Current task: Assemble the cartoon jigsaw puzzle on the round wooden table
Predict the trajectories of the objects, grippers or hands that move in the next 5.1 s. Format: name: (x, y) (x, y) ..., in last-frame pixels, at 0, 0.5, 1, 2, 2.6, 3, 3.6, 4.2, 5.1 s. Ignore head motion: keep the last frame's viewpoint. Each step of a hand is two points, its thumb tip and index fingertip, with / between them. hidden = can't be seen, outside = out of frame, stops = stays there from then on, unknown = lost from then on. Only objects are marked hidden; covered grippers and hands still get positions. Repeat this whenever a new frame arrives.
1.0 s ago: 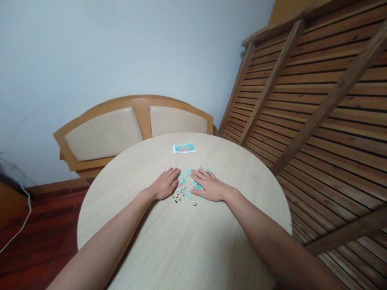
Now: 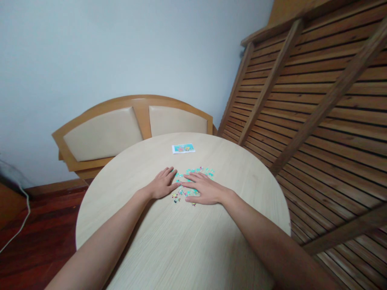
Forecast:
left hand: (179, 184)/(177, 171) (178, 180)/(176, 170) (180, 180)/(176, 169) (186, 184)/(184, 171) (185, 184)/(186, 176) (184, 185)/(188, 174) (184, 185)/(186, 174) (185, 188)/(186, 176) (186, 194)/(187, 175)
right hand: (186, 202)/(180, 185) (186, 203)/(179, 190) (185, 207)/(181, 180) (188, 195)/(187, 174) (194, 184)/(194, 170) (190, 185)/(188, 175) (191, 188)/(188, 176) (191, 191)/(188, 177) (197, 183)/(195, 171)

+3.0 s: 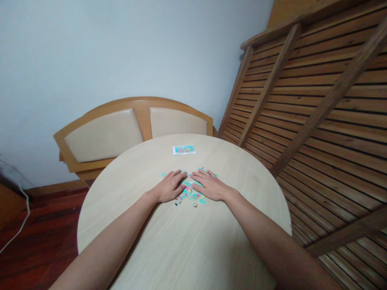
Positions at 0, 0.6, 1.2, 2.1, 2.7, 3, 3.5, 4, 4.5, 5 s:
left hand: (185, 186)/(189, 175) (185, 186)/(187, 176) (186, 189)/(187, 177) (187, 195)/(188, 176) (189, 189)/(185, 171) (187, 192)/(187, 174) (185, 201)/(188, 179) (186, 194)/(188, 177) (188, 193)/(189, 178) (193, 199)/(191, 177)
right hand: (191, 186)/(189, 176) (192, 189)/(189, 177) (192, 192)/(189, 178) (198, 184)/(196, 173) (196, 185)/(193, 174) (198, 188)/(196, 173) (205, 194)/(202, 172) (206, 193)/(203, 171) (204, 195)/(201, 171) (198, 185)/(198, 168)

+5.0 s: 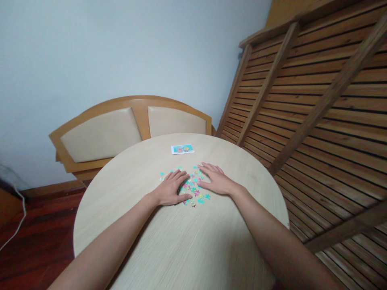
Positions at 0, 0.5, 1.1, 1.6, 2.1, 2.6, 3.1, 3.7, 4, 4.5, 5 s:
pile of colorful jigsaw pieces: (192, 187) (188, 186) (187, 186) (186, 186) (186, 176) (186, 169) (188, 169) stops
left hand: (192, 198)/(190, 176) (179, 188)/(180, 172) (182, 195)/(180, 172) (186, 196)/(183, 172) (186, 185)/(184, 167) (185, 174)/(183, 161) (184, 175)/(183, 164) (183, 173)/(182, 164) (178, 185)/(176, 164) (176, 173)/(172, 162) (184, 193)/(182, 165)
right hand: (197, 184)/(197, 167) (189, 198)/(188, 172) (194, 202)/(191, 172) (190, 205)/(186, 174) (189, 192)/(186, 166) (188, 182)/(186, 160) (190, 163)/(188, 160) (201, 170)/(200, 159) (213, 188)/(210, 162) (206, 180)/(205, 160) (202, 179)/(203, 161)

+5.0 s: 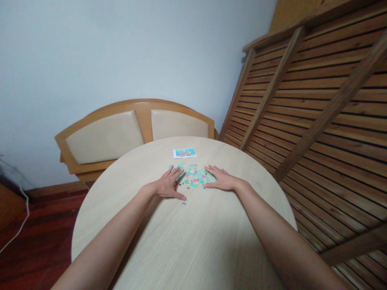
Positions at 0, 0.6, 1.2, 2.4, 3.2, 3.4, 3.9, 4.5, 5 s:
left hand: (185, 201)/(184, 171) (184, 180)/(180, 169) (181, 173)/(178, 166) (182, 179)/(180, 169) (192, 200)/(196, 200) (195, 202)/(200, 204) (192, 194)/(200, 194) (192, 196)/(195, 197) (189, 199)/(194, 196)
right hand: (204, 187)/(205, 167) (191, 187)/(197, 165) (188, 184)/(189, 164) (195, 187)/(201, 168) (199, 191)/(194, 181) (200, 191)/(196, 185) (201, 191)/(198, 190) (201, 201)/(199, 192) (199, 200)/(199, 196)

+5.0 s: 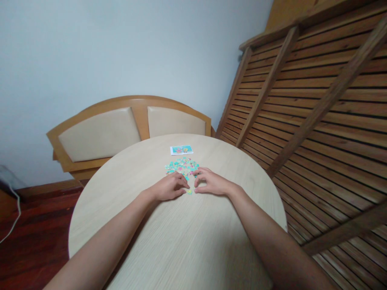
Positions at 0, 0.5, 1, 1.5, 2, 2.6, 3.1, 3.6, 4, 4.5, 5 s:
yellow-green jigsaw piece: (189, 193) (197, 193) (204, 193) (201, 191) (198, 189) (199, 190) (200, 189) (200, 189) (199, 187) stops
left hand: (186, 192)/(190, 190) (187, 187)/(189, 187) (191, 196)/(197, 193) (190, 197)/(198, 195) (190, 198)/(197, 195) (192, 198)/(198, 194) (197, 201)/(198, 193) (195, 199)/(198, 192) (195, 200)/(198, 193) (194, 196)/(197, 189) (194, 197)/(198, 189)
right hand: (194, 193)/(195, 189) (196, 199)/(192, 198) (206, 195)/(203, 191) (203, 194)/(199, 191) (201, 190)/(196, 188) (199, 192)/(196, 190) (201, 181)/(194, 179) (203, 184)/(198, 179) (205, 187)/(200, 183) (205, 188)/(201, 185) (199, 190)/(198, 185)

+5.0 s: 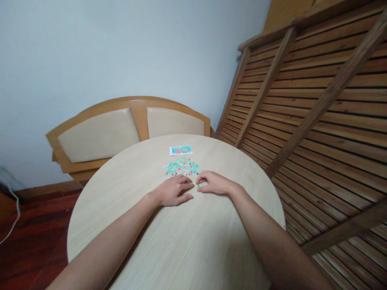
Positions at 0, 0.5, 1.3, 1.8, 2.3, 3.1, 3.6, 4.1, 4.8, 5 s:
turquoise jigsaw piece: hidden hidden hidden hidden hidden (209, 177) (207, 181) (205, 183) (194, 182) (192, 182)
left hand: (193, 198)/(196, 190) (193, 198)/(196, 190) (192, 198)/(196, 188) (192, 199)/(195, 189) (191, 199)/(195, 188) (191, 194)/(195, 188) (190, 193)/(195, 188) (187, 187)/(190, 183) (192, 181)/(192, 180) (191, 182)/(191, 180)
right hand: (198, 190)/(196, 185) (197, 190)/(197, 188) (197, 185)/(197, 187) (195, 172)/(193, 169) (191, 171)/(193, 160) (209, 179)/(203, 177) (210, 182)/(207, 180) (206, 184)/(204, 182) (195, 185)/(189, 177) (194, 185)/(187, 178)

